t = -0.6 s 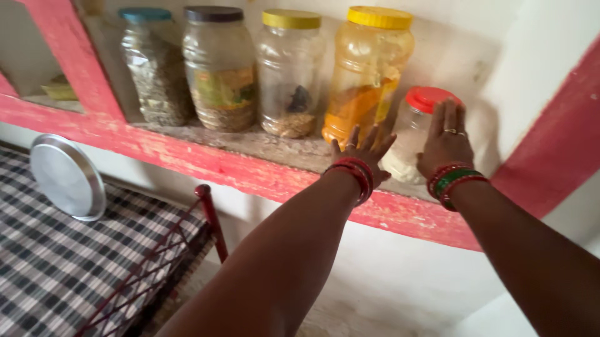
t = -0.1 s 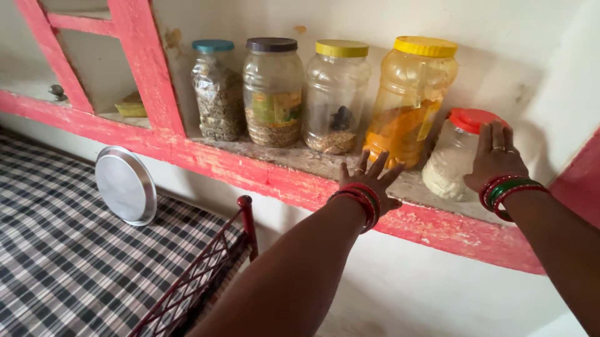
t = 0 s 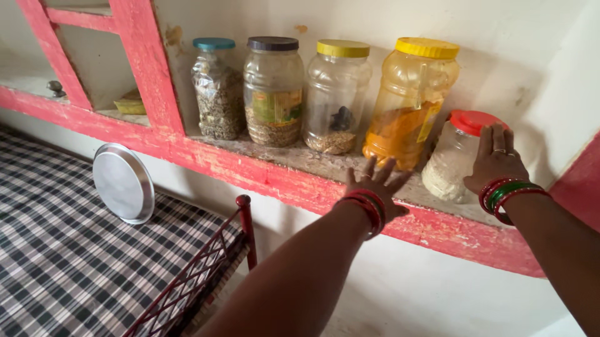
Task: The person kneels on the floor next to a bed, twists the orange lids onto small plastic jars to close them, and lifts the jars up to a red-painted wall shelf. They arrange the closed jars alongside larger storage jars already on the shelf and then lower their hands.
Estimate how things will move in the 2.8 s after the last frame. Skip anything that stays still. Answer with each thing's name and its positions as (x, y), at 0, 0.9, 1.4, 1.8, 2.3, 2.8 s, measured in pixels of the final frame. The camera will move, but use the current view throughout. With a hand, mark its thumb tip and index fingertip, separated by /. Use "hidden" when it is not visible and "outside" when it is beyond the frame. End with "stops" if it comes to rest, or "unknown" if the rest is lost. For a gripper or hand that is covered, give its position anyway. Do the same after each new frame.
left hand: (407, 212)/(409, 170) (325, 268)/(328, 240) (307, 297)/(306, 275) (299, 332)/(295, 311) outside outside
right hand: (469, 178)/(490, 125) (333, 276)/(337, 247) (314, 312)/(312, 286) outside/(302, 330) outside outside

